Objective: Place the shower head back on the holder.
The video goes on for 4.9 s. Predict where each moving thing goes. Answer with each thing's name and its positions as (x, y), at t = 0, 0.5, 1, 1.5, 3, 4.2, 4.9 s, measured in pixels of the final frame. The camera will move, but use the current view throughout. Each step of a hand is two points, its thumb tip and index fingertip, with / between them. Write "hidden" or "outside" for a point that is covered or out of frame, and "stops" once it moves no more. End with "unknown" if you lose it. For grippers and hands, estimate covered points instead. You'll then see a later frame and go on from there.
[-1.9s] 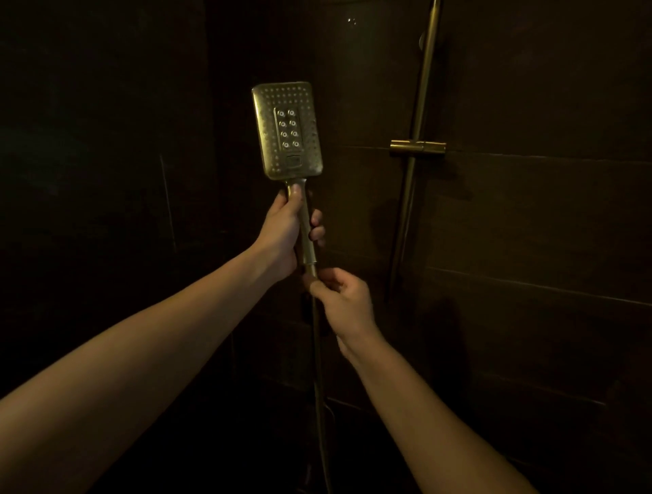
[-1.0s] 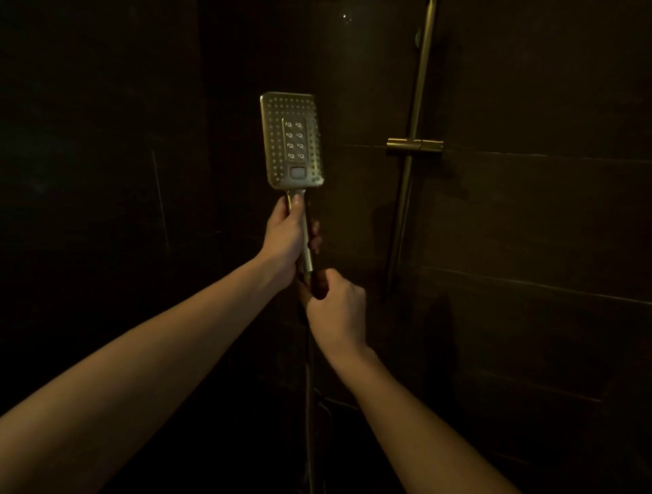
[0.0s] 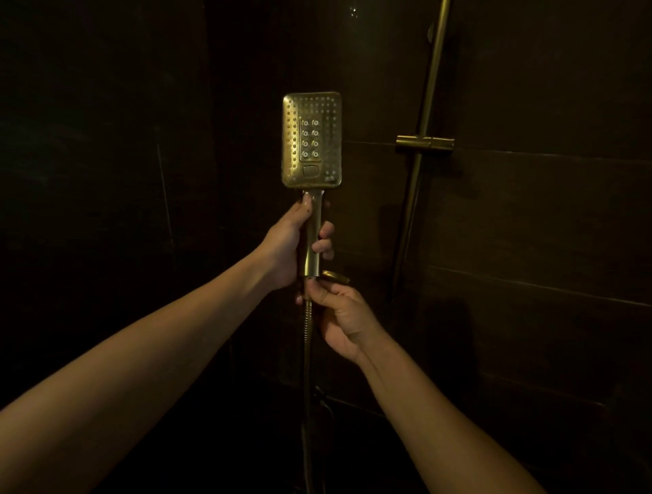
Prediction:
rectangular metal handheld shower head: (312, 161) (332, 173) (378, 230) (385, 331) (368, 339) (361, 338) (377, 375)
metal faucet lever: hidden hidden hidden (326, 314) (319, 303) (320, 306) (321, 315)
left hand: (312, 200)/(329, 209) (328, 211)/(344, 217) (366, 279)/(364, 244) (383, 388)/(379, 367) (326, 314)/(322, 316) (322, 322)/(318, 322) (337, 407)/(344, 407)
right hand: (304, 284)/(298, 283) (321, 286)/(313, 276) (329, 308)/(329, 302) (365, 404)/(361, 408) (357, 349)/(339, 367) (361, 357)/(346, 382) (378, 395)/(359, 425)

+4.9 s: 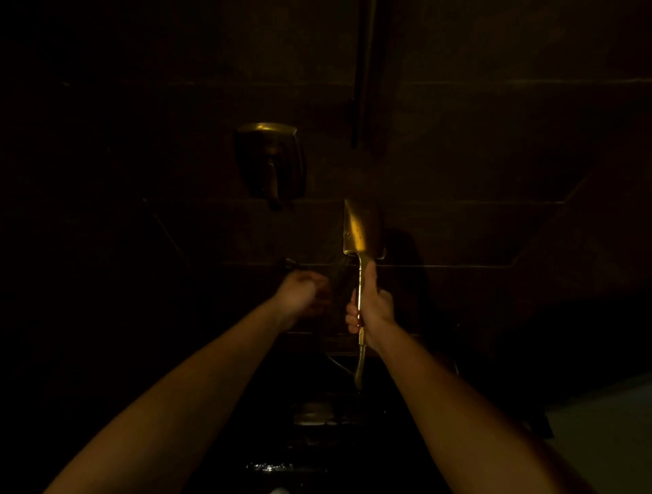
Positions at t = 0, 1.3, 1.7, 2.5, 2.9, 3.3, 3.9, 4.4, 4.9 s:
rectangular metal handheld shower head: (363, 241) (331, 198) (335, 203) (359, 221) (439, 213) (493, 151) (537, 73) outside outside
metal faucet lever: (274, 187) (265, 172) (268, 173) (272, 179) stops
left hand: (322, 284)/(329, 281) (282, 198)/(272, 197) (276, 198)/(269, 196) (326, 256)/(326, 250) (381, 293)/(380, 265) (419, 271)/(422, 233) (451, 220)/(461, 192) (473, 127)/(485, 108) outside
right hand: (368, 262)/(353, 297) (332, 222)/(322, 248) (337, 224)/(323, 251) (355, 236)/(336, 266) (400, 243)/(378, 251) (435, 226)/(434, 216) (470, 169)/(485, 151) (468, 63)/(488, 43) outside

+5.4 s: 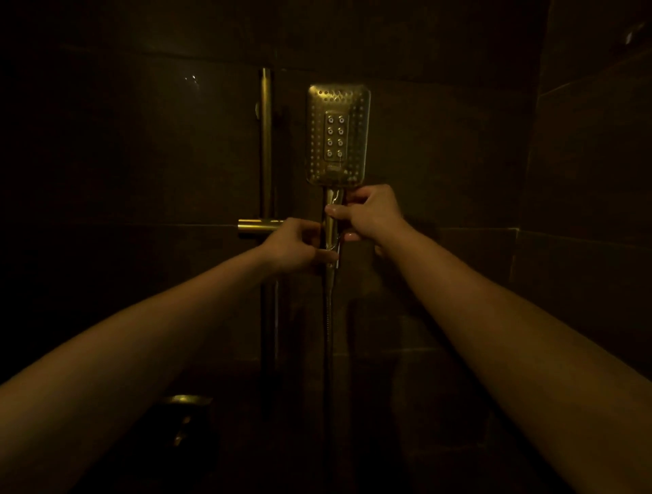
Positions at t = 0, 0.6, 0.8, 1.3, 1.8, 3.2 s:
rectangular metal handheld shower head: (336, 156) (331, 99) (330, 105) (325, 101) (314, 92) (301, 119)
left hand: (335, 257)/(336, 242) (323, 201)/(324, 189) (316, 205)/(318, 192) (312, 197)/(312, 183) (306, 190)/(305, 175) (297, 211)/(294, 193)
right hand: (328, 209)/(335, 201) (320, 155)/(327, 148) (315, 159)/(324, 151) (313, 154)/(321, 147) (303, 144)/(312, 139) (297, 192)/(303, 181)

